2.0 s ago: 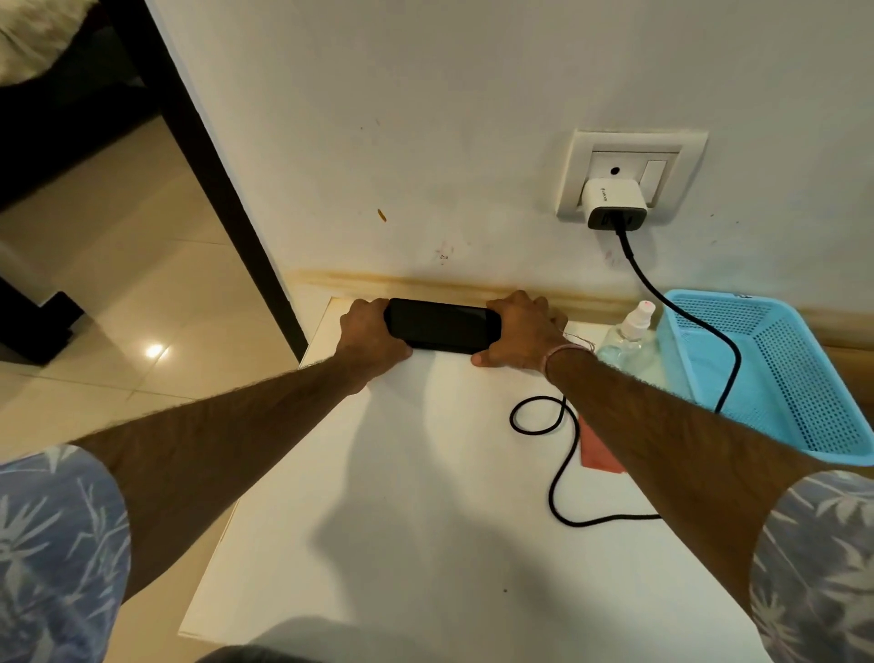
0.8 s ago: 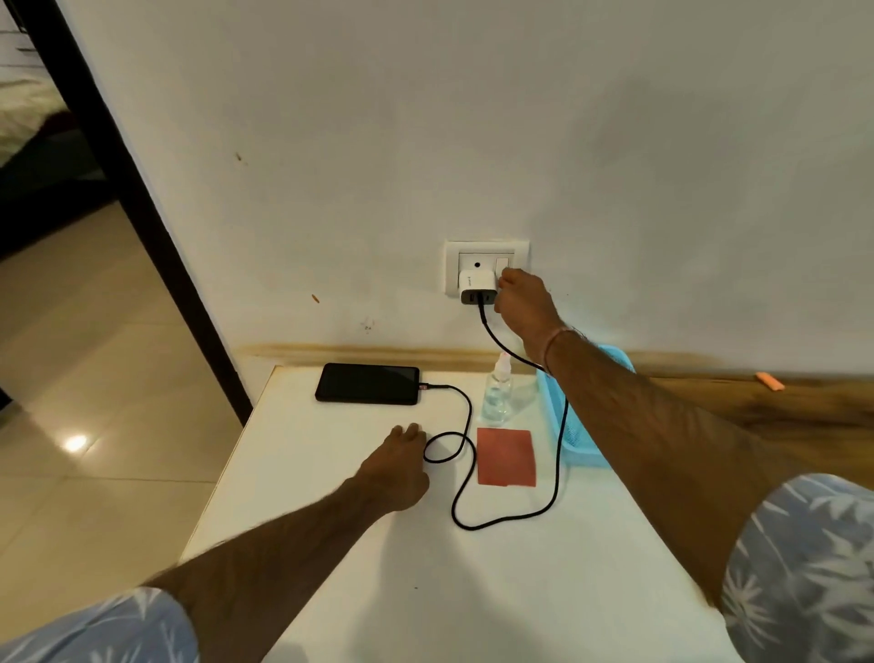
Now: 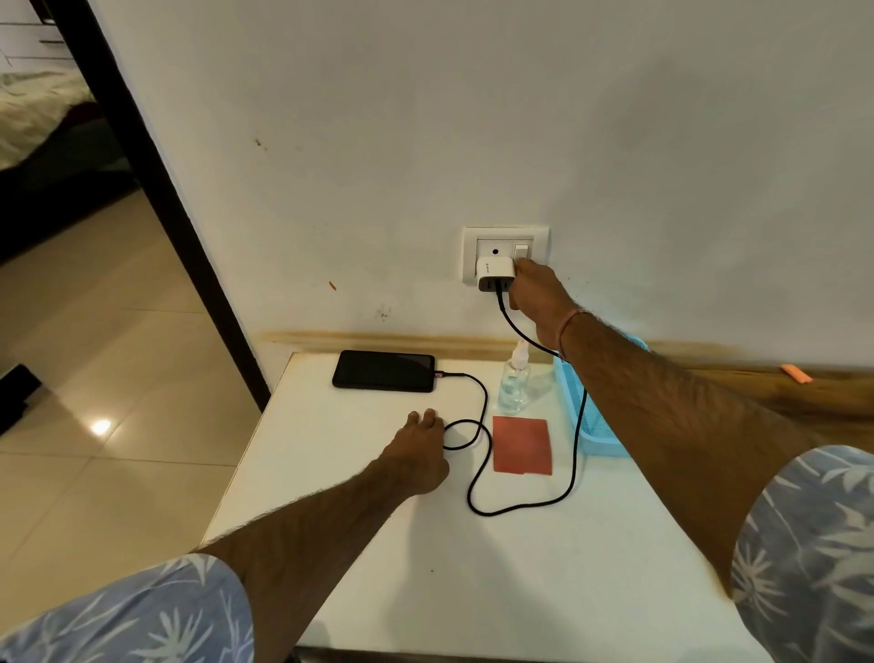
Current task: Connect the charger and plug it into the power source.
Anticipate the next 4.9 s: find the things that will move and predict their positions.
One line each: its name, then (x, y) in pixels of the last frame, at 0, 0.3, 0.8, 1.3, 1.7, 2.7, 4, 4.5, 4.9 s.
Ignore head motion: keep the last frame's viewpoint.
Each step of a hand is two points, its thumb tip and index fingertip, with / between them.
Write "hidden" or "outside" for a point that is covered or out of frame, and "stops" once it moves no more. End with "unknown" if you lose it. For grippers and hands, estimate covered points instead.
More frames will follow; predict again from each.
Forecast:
black charging cable: (482, 514) (482, 514) (483, 512) (500, 501) (433, 417) (381, 433) (394, 414) stops
left hand: (434, 454)/(437, 410) (434, 455)/(437, 412) (481, 473)/(484, 456) (472, 496)/(482, 496) (371, 400)/(388, 397) (357, 451)/(342, 406) (355, 373)/(341, 351) (348, 386)/(349, 360) (347, 386)/(351, 354)
right hand: (517, 288)/(503, 274) (519, 285)/(501, 278) (570, 316)/(578, 306) (585, 403)/(591, 410) (497, 439)/(488, 431) (408, 425)/(403, 405) (451, 369)/(446, 354) (443, 366)/(441, 361) (439, 366)/(438, 363)

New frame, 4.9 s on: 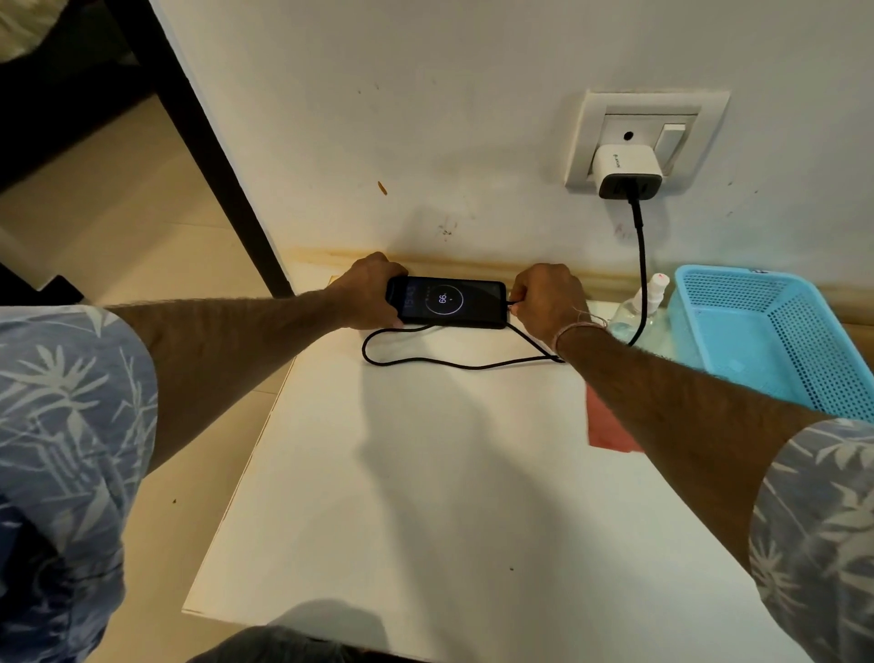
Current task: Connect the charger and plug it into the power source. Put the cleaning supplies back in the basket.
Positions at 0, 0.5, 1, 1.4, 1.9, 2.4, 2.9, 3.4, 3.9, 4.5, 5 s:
black charging cable: (455, 365) (456, 367) (456, 367) (457, 368) (456, 368) (450, 371) (456, 367) (651, 281) stops
small clear spray bottle: (638, 312) (638, 312) (638, 312) (638, 312) (638, 312) (638, 312) (638, 312) (638, 312) (646, 324) (770, 234) (726, 267)
left hand: (398, 322)/(403, 282) (413, 325)/(422, 277) (424, 332)/(437, 283) (422, 329)/(435, 282) (424, 327)/(426, 271) (393, 361)/(407, 319) (386, 360)/(396, 316) (649, 424)/(648, 391) (646, 330)/(674, 344) (767, 213)/(768, 249) (716, 229)/(689, 273)
right hand: (515, 303)/(514, 299) (515, 309)/(511, 304) (510, 309)/(506, 303) (508, 309)/(506, 301) (509, 313)/(508, 304) (503, 370)/(491, 323) (528, 375)/(501, 326) (697, 373)/(688, 348) (658, 335)/(635, 345) (789, 241)/(769, 241) (732, 290)/(730, 273)

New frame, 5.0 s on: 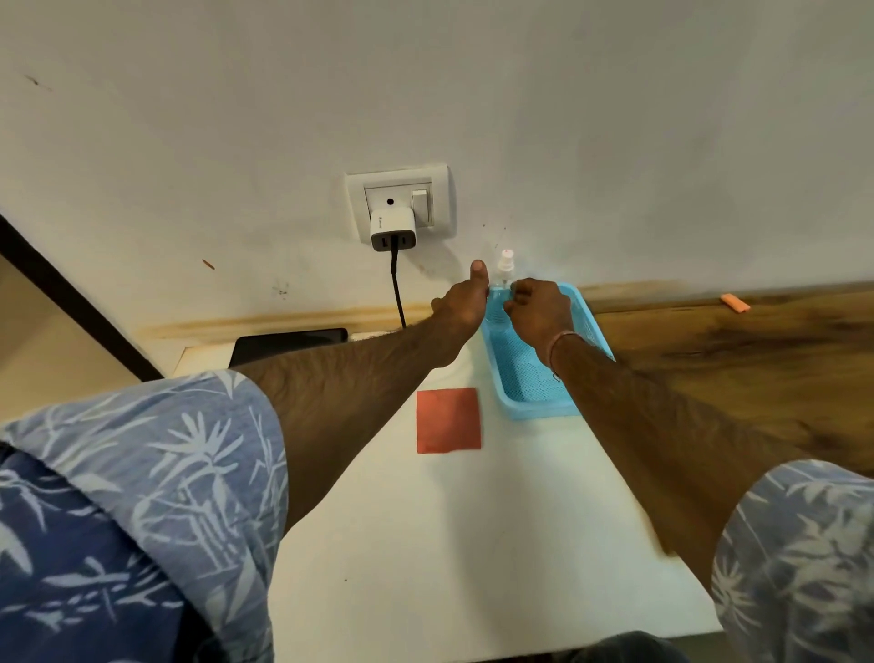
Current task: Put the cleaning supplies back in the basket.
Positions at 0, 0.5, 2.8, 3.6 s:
red cleaning cloth: (448, 420) (448, 420) (538, 320) (535, 334)
left hand: (476, 262)/(482, 295) (482, 284)/(474, 304) (559, 322)/(552, 329) (508, 344)/(489, 326)
right hand: (510, 304)/(510, 291) (508, 316)/(515, 292) (532, 348)/(545, 315) (544, 358)/(532, 349)

